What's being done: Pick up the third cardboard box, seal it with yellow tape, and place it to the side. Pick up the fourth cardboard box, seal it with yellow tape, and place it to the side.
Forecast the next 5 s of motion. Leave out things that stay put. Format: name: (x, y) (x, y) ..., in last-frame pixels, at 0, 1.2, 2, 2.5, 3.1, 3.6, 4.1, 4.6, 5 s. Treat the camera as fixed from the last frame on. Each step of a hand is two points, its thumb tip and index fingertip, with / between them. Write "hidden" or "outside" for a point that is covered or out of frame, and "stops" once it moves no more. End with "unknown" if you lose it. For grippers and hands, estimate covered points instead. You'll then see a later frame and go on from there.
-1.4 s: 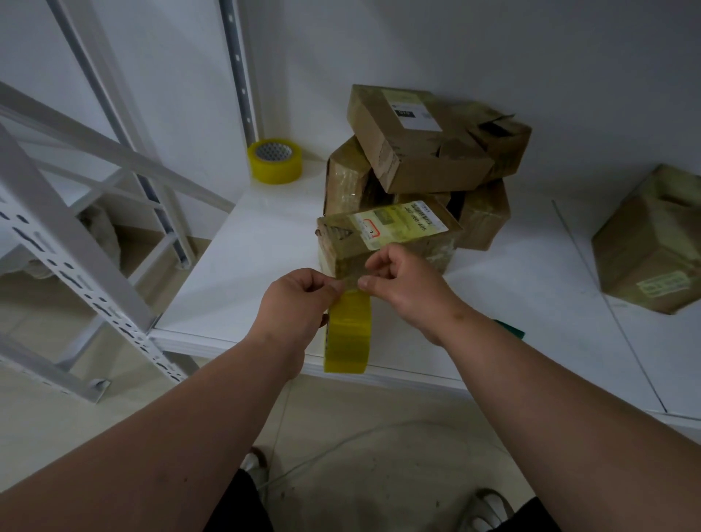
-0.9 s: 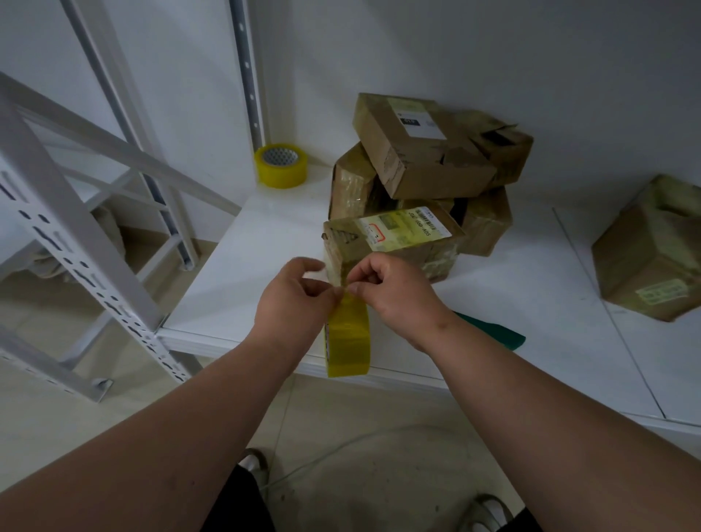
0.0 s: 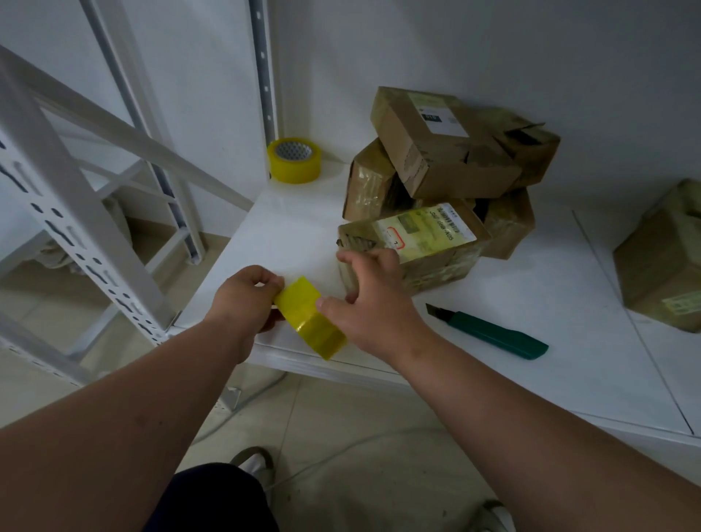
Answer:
small cardboard box with yellow label: (414, 248) (404, 253) (421, 254) (536, 265) (622, 276) (617, 279) (609, 240) (603, 234) (603, 234)
flat cardboard box with white label: (442, 143) (442, 143) (442, 143) (442, 143) (442, 143) (442, 143) (442, 143) (446, 145) (450, 155)
green utility knife: (489, 331) (489, 331) (489, 331) (489, 331) (489, 331) (489, 331) (489, 331) (489, 331) (476, 311)
left hand: (280, 276)/(281, 285) (340, 238)/(323, 214) (391, 284)/(369, 228) (537, 333)/(507, 236) (615, 301)/(639, 278) (626, 285)/(631, 274) (534, 229)/(527, 201) (446, 152)/(410, 166) (431, 156)/(414, 164)
right hand: (316, 296)/(333, 251) (395, 264)/(399, 222) (420, 271)/(422, 233) (528, 257)/(539, 255) (618, 287)/(654, 266) (648, 290)/(666, 264) (614, 249)/(654, 224) (535, 249)/(539, 226) (488, 315)/(479, 298)

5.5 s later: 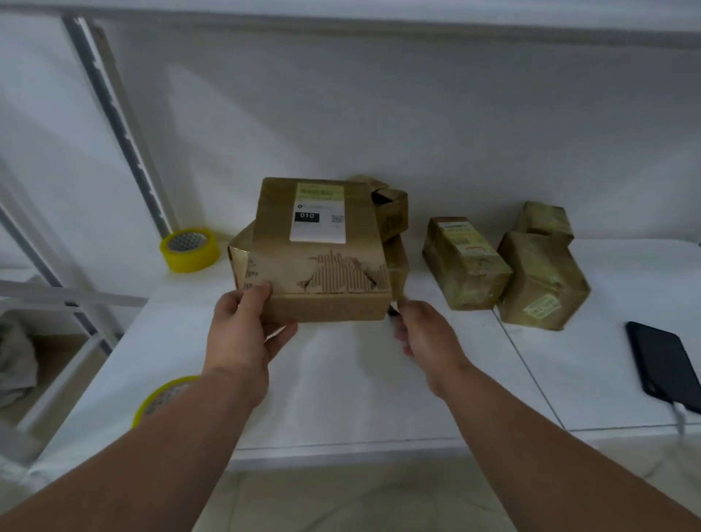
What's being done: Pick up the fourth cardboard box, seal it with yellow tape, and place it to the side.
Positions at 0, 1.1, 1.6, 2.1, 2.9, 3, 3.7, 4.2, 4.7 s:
yellow tape roll: (166, 401) (166, 401) (166, 401) (166, 401) (175, 422) (175, 417) (110, 436) (188, 451) (252, 463)
flat cardboard box with white label: (319, 249) (319, 369) stops
green utility knife: (395, 314) (403, 342) stops
left hand: (262, 285)/(264, 291) (306, 433)/(305, 380) (332, 443)/(328, 380) (329, 444)/(324, 380) (71, 462)/(85, 423) (77, 456)/(92, 417) (44, 407)/(79, 388) (141, 414)/(167, 408) (209, 428)/(216, 434)
right hand: (400, 297)/(389, 306) (382, 395)/(379, 359) (352, 448)/(344, 387) (345, 447)/(332, 386) (188, 448)/(172, 426) (175, 442)/(162, 414) (121, 470)/(112, 460) (184, 504)/(175, 480) (259, 520)/(247, 495)

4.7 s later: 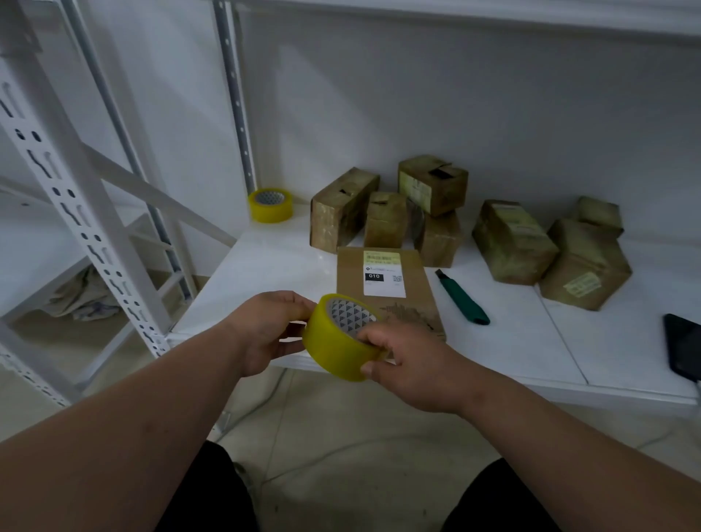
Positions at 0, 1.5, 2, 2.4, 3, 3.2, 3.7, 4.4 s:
yellow tape roll: (344, 337) (449, 307) (462, 300) (488, 311) (489, 324) (487, 325) (481, 331) (484, 322)
left hand: (311, 314)/(320, 314) (333, 269)/(329, 275) (325, 274)/(324, 278) (317, 295)/(318, 301) (318, 308)/(319, 319) (322, 307)/(320, 321) (333, 307)/(321, 328) (383, 339)/(374, 304)
right hand: (355, 361)/(346, 348) (423, 295)/(446, 301) (456, 283)/(457, 284) (460, 281)/(464, 284) (445, 294)/(468, 303) (442, 301)/(465, 305) (440, 306)/(463, 308) (404, 364)/(390, 310)

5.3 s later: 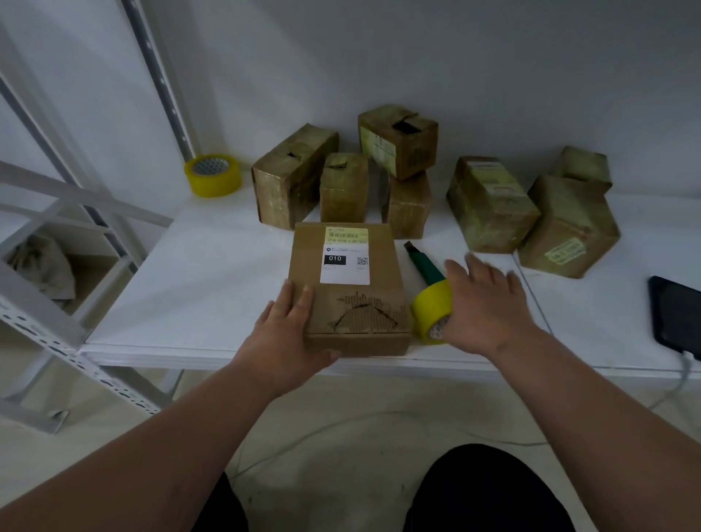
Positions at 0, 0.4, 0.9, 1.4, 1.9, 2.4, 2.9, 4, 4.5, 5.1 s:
yellow tape roll: (440, 314) (447, 256) (347, 220) (408, 222) (376, 273) (285, 305) (337, 301) (422, 317) (428, 317) (423, 242)
flat cardboard box with white label: (348, 287) (343, 262) (333, 284) (340, 267) (306, 266) (321, 297) (321, 295) (328, 294) (328, 293) (326, 269)
left hand: (340, 350)/(303, 278) (322, 312)/(292, 273) (351, 312)/(313, 212) (352, 308)/(331, 221) (316, 280)/(283, 237) (257, 330)/(272, 285) (287, 358)/(269, 294) (288, 354)/(271, 292) (310, 354)/(296, 294) (294, 314)/(284, 279)
right hand: (439, 325)/(448, 259) (449, 260)/(452, 238) (346, 222)/(352, 177) (416, 234)/(407, 182) (381, 264)/(367, 223) (275, 302)/(291, 261) (333, 308)/(322, 255) (428, 293)/(377, 272) (424, 320)/(411, 263) (429, 228)/(423, 195)

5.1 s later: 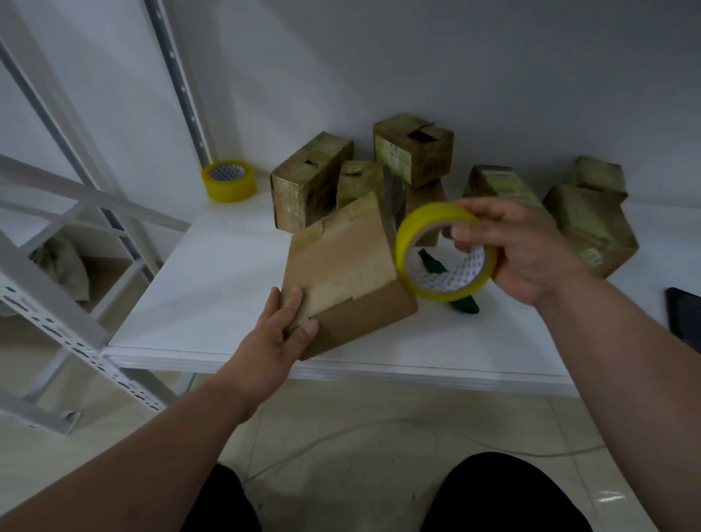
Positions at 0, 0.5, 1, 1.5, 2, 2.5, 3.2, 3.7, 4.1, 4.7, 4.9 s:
yellow tape roll: (446, 252) (321, 223) (384, 255) (350, 267) (298, 307) (364, 312) (466, 344) (450, 349) (469, 333) (447, 335) (440, 282)
flat cardboard box with white label: (345, 276) (322, 289) (295, 266) (294, 266) (339, 302) (335, 299) (343, 296) (343, 296) (343, 296) (339, 292) (332, 271)
left hand: (315, 321)/(303, 286) (333, 308)/(313, 235) (297, 314)/(287, 231) (304, 276)/(275, 235) (303, 359)/(294, 296) (297, 355)/(286, 295) (298, 342)/(283, 284) (359, 371)/(365, 304) (351, 345)/(351, 296) (333, 334)/(333, 297) (339, 338)/(319, 284)
right hand: (453, 239)/(445, 206) (330, 213)/(327, 178) (385, 224)/(379, 216) (348, 238)/(343, 215) (281, 302)/(299, 277) (339, 272)/(349, 284) (414, 324)/(440, 324) (410, 326)/(414, 317) (394, 364)/(377, 300) (441, 328)/(448, 305) (419, 290)/(422, 246)

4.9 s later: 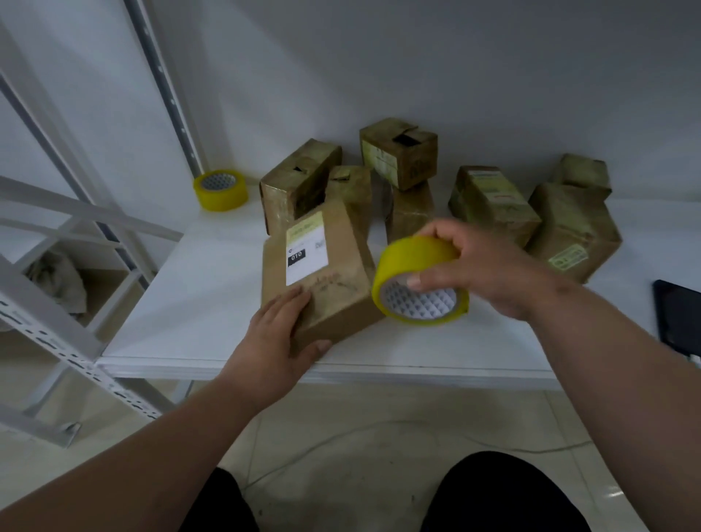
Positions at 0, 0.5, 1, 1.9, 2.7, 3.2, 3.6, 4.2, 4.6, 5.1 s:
yellow tape roll: (421, 281) (342, 248) (375, 296) (288, 314) (409, 288) (419, 298) (422, 314) (429, 295) (437, 301) (425, 247)
flat cardboard box with white label: (320, 274) (316, 296) (300, 281) (316, 294) (327, 293) (328, 292) (329, 290) (327, 285) (333, 288) (335, 287)
left hand: (328, 339)/(308, 288) (341, 329)/(328, 257) (313, 322)/(296, 247) (307, 378)/(289, 305) (308, 353)/(277, 296) (306, 348)/(277, 292) (306, 347)/(275, 291) (295, 349)/(270, 293) (307, 348)/(303, 290) (312, 343)/(307, 291)
right hand: (399, 290)/(404, 247) (346, 251)/(339, 219) (384, 303)/(370, 268) (265, 304)/(280, 275) (421, 281)/(378, 258) (426, 280)/(385, 253) (425, 306)/(405, 277) (438, 285)/(426, 266) (440, 293)/(426, 272) (424, 234)/(412, 209)

